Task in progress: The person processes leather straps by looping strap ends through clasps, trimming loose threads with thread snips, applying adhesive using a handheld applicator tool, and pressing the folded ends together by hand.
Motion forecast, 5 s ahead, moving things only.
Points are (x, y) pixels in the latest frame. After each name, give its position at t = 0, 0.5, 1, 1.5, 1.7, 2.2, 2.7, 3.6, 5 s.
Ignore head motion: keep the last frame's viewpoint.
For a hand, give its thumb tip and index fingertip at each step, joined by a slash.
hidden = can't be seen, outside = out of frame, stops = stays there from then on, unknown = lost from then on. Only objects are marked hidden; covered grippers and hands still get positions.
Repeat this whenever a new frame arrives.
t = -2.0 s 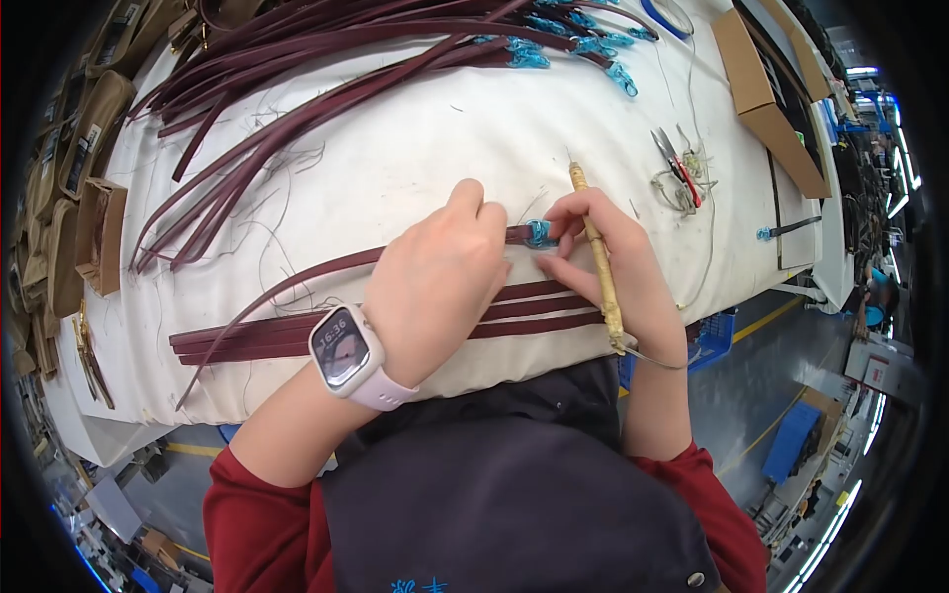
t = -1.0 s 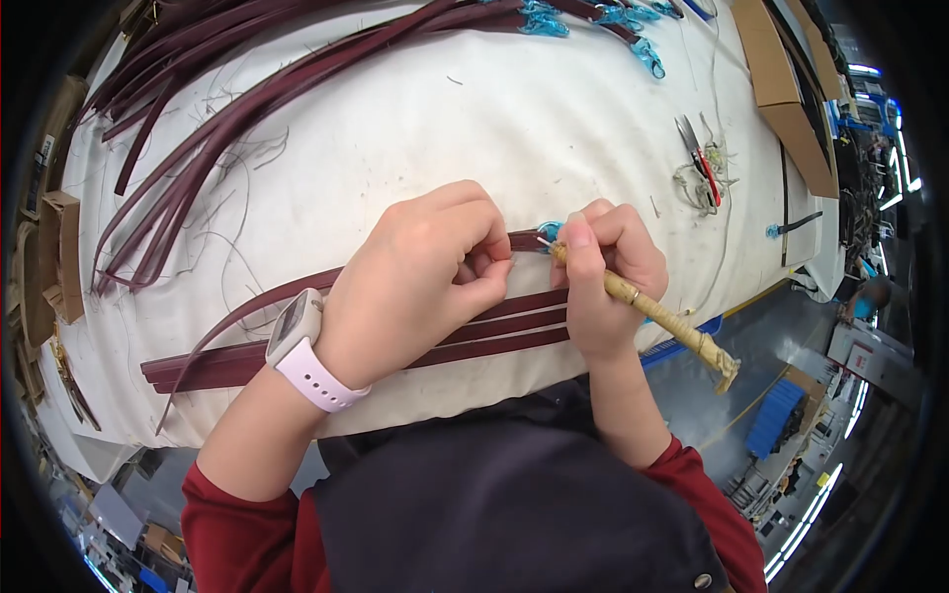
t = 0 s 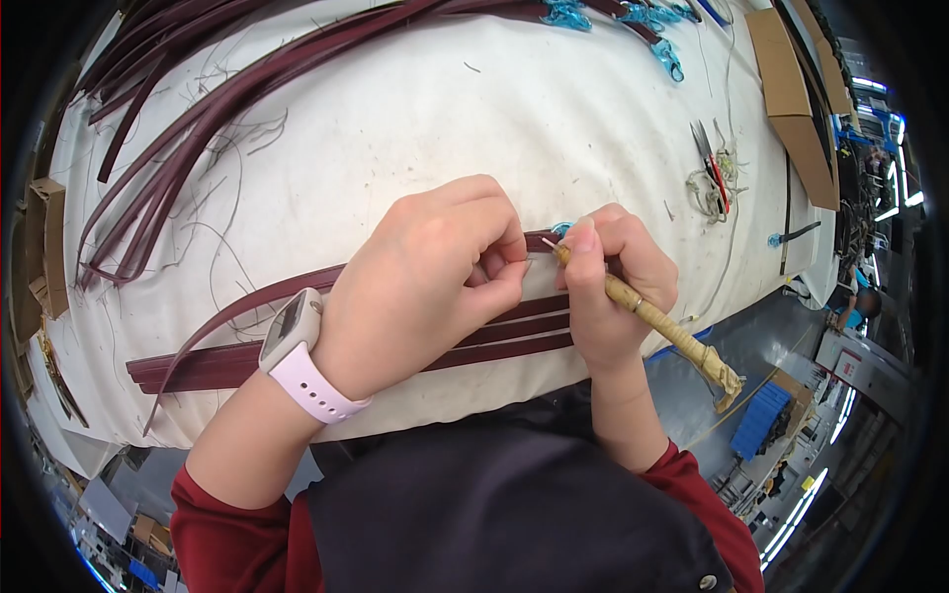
burgundy leather strap with blue clasp: (323, 277) (324, 278) (489, 247) (549, 265) (330, 302) (345, 296) (357, 284) (324, 281) (352, 277)
tape-wrapped pen-shaped applicator tool: (648, 313) (648, 311) (672, 313) (681, 336) (684, 338) (678, 316) (677, 297) (669, 287) (663, 289)
left hand: (508, 268)/(500, 262) (506, 267)/(501, 262) (486, 163)/(481, 136) (511, 272)/(529, 260) (511, 241)/(532, 234) (526, 260)/(532, 220) (533, 249)/(535, 229) (504, 264)/(507, 259) (520, 263)/(515, 252)
right hand: (568, 227)/(583, 260) (567, 226)/(581, 260) (638, 229)/(633, 255) (679, 257)/(660, 267) (675, 256)/(669, 269) (632, 221)/(638, 251) (627, 200)/(630, 226) (601, 196)/(611, 239) (596, 194)/(609, 211)

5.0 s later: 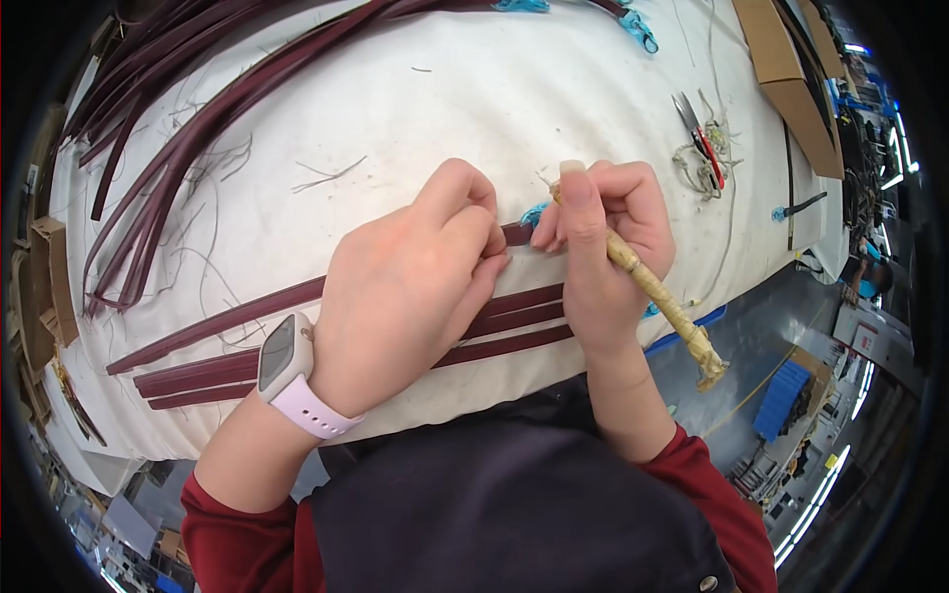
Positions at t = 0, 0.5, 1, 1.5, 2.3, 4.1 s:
burgundy leather strap with blue clasp: (311, 289) (313, 290) (298, 295) (303, 293) (295, 298) (301, 289)
left hand: (490, 260)/(480, 249) (483, 250)/(474, 239) (487, 263)/(481, 260) (484, 251)/(488, 231) (486, 252)/(495, 199) (476, 251)/(473, 244)
right hand: (555, 179)/(575, 196) (559, 181)/(574, 196) (551, 172)/(572, 189) (556, 174)/(589, 190) (564, 172)/(591, 189) (541, 202)/(563, 248)

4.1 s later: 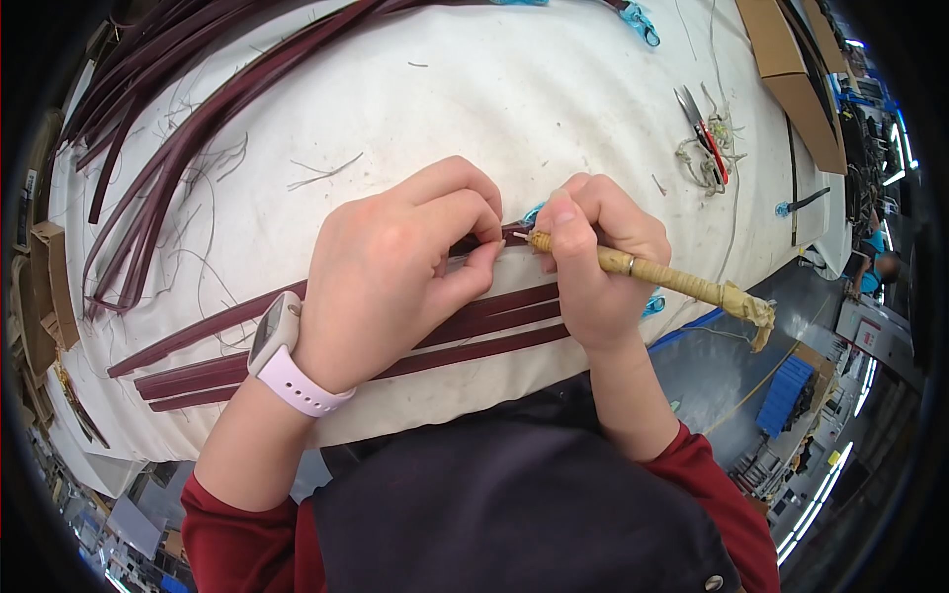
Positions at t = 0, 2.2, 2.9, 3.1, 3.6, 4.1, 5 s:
burgundy leather strap with blue clasp: (298, 289) (295, 291) (288, 300) (290, 299) (403, 262) (304, 294) (288, 300)
left hand: (477, 248)/(473, 242) (469, 255)/(468, 246) (475, 247)/(474, 222) (477, 235)/(473, 226) (415, 173)/(395, 164) (469, 226)/(463, 222) (465, 232)/(456, 229)
right hand: (542, 198)/(565, 245) (537, 196)/(560, 241) (589, 179)/(592, 203) (579, 173)/(587, 193) (575, 170)/(587, 191) (576, 168)/(584, 184) (551, 184)/(569, 224)

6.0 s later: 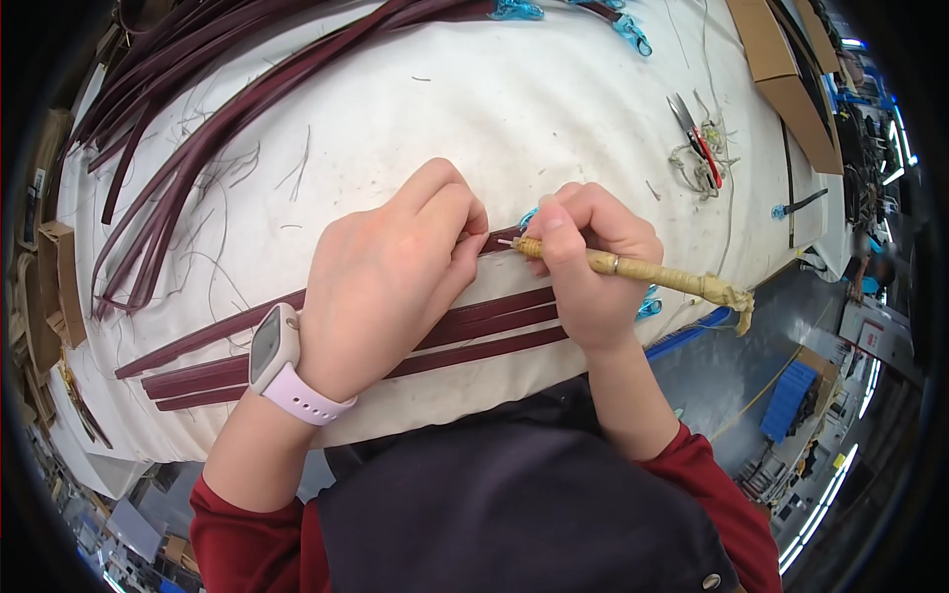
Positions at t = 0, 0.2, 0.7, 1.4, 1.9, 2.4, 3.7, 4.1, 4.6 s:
burgundy leather strap with blue clasp: (297, 299) (297, 299) (304, 298) (291, 303) (288, 303) (298, 299) (341, 291) (330, 290) (325, 291)
tape-wrapped pen-shaped applicator tool: (633, 268) (646, 271) (737, 245) (647, 279) (591, 309) (587, 304) (636, 294) (631, 294) (636, 289)
red and black thread snips: (697, 139) (697, 139) (697, 139) (596, 236) (548, 270) (542, 267) (677, 168) stops
left hand: (464, 240)/(459, 236) (463, 242)/(457, 233) (477, 238)/(471, 237) (456, 232)/(451, 225) (466, 261)/(459, 238) (482, 258)/(475, 232) (488, 265)/(490, 257) (498, 283)/(488, 262) (495, 272)/(484, 269)
right hand: (535, 201)/(547, 246) (560, 201)/(567, 235) (707, 141)/(715, 116) (581, 234)/(606, 190) (530, 276)/(551, 258) (526, 273)/(549, 258) (608, 250)/(546, 179) (545, 228)/(571, 227) (546, 220)/(558, 261)

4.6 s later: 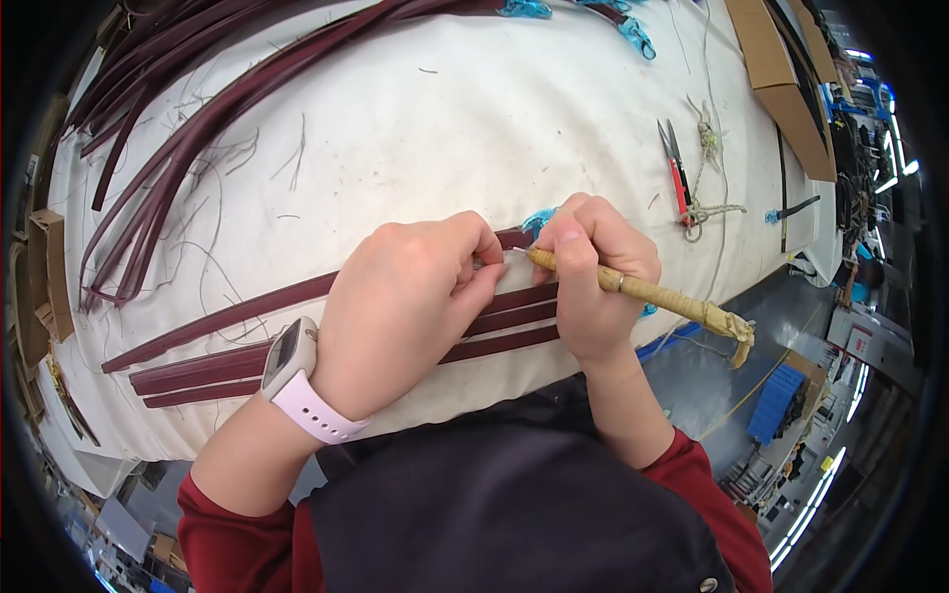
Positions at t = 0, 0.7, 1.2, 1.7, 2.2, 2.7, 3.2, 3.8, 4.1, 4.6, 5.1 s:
burgundy leather strap with blue clasp: (320, 285) (320, 285) (330, 285) (252, 306) (255, 297) (254, 283) (482, 218) (606, 229) (591, 266) (469, 227) (452, 224)
tape-wrapped pen-shaped applicator tool: (638, 288) (638, 288) (617, 271) (626, 281) (591, 264) (595, 254) (748, 276) (776, 278) (541, 302) (414, 293) (411, 294)
left hand: (496, 268)/(485, 265) (493, 269)/(483, 266) (324, 108)/(328, 93) (465, 250)/(444, 227) (468, 230)/(462, 221) (510, 248)/(475, 218) (463, 187)/(422, 199) (333, 288)/(311, 219) (315, 297)/(289, 263) (289, 287)/(277, 277) (286, 291)/(273, 283)
right hand: (550, 217)/(560, 259) (546, 218)/(565, 259) (569, 190)/(572, 172) (603, 180)/(580, 147) (549, 175)/(543, 156) (566, 173)/(560, 150) (722, 194)/(750, 169) (783, 187)/(775, 166) (503, 175)/(391, 173) (326, 240)/(320, 211) (323, 265)/(333, 276)

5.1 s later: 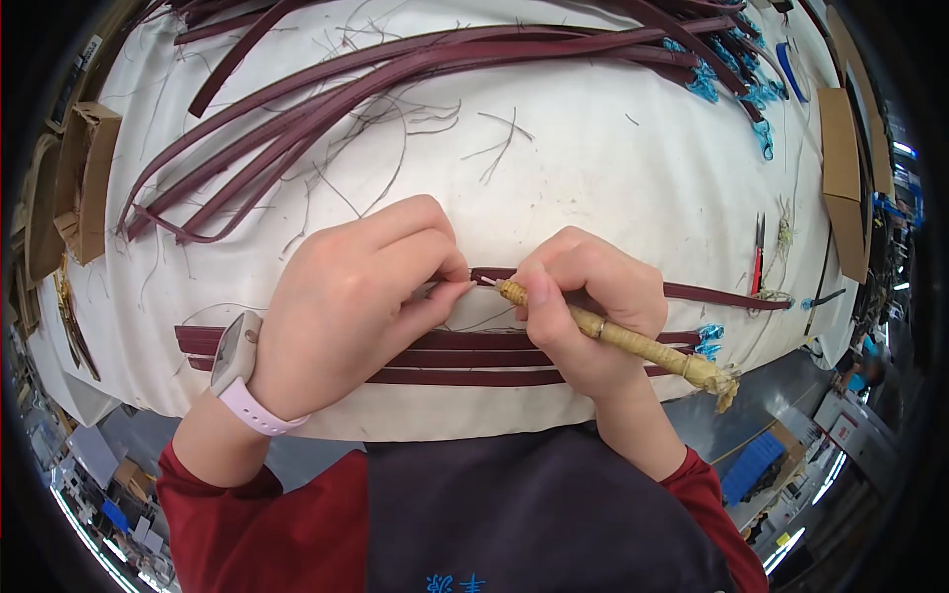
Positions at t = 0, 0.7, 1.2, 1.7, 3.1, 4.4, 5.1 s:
burgundy leather strap with blue clasp: (670, 291) (666, 292) (667, 290) (667, 291) (568, 286) (682, 311) (698, 314)
tape-wrapped pen-shaped applicator tool: (611, 334) (607, 330) (612, 333) (612, 334) (678, 325) (620, 334) (641, 327)
left hand: (441, 285)/(440, 277) (440, 285)/(439, 277) (436, 290)/(438, 284) (432, 289)/(432, 286) (467, 288)/(476, 258) (440, 287)/(446, 270) (447, 282)/(459, 251)
right hand: (513, 277)/(530, 294) (511, 273)/(528, 294) (515, 276)/(532, 297) (512, 279)/(528, 299) (655, 242)/(639, 244) (538, 268)/(544, 300) (575, 256)/(567, 285)

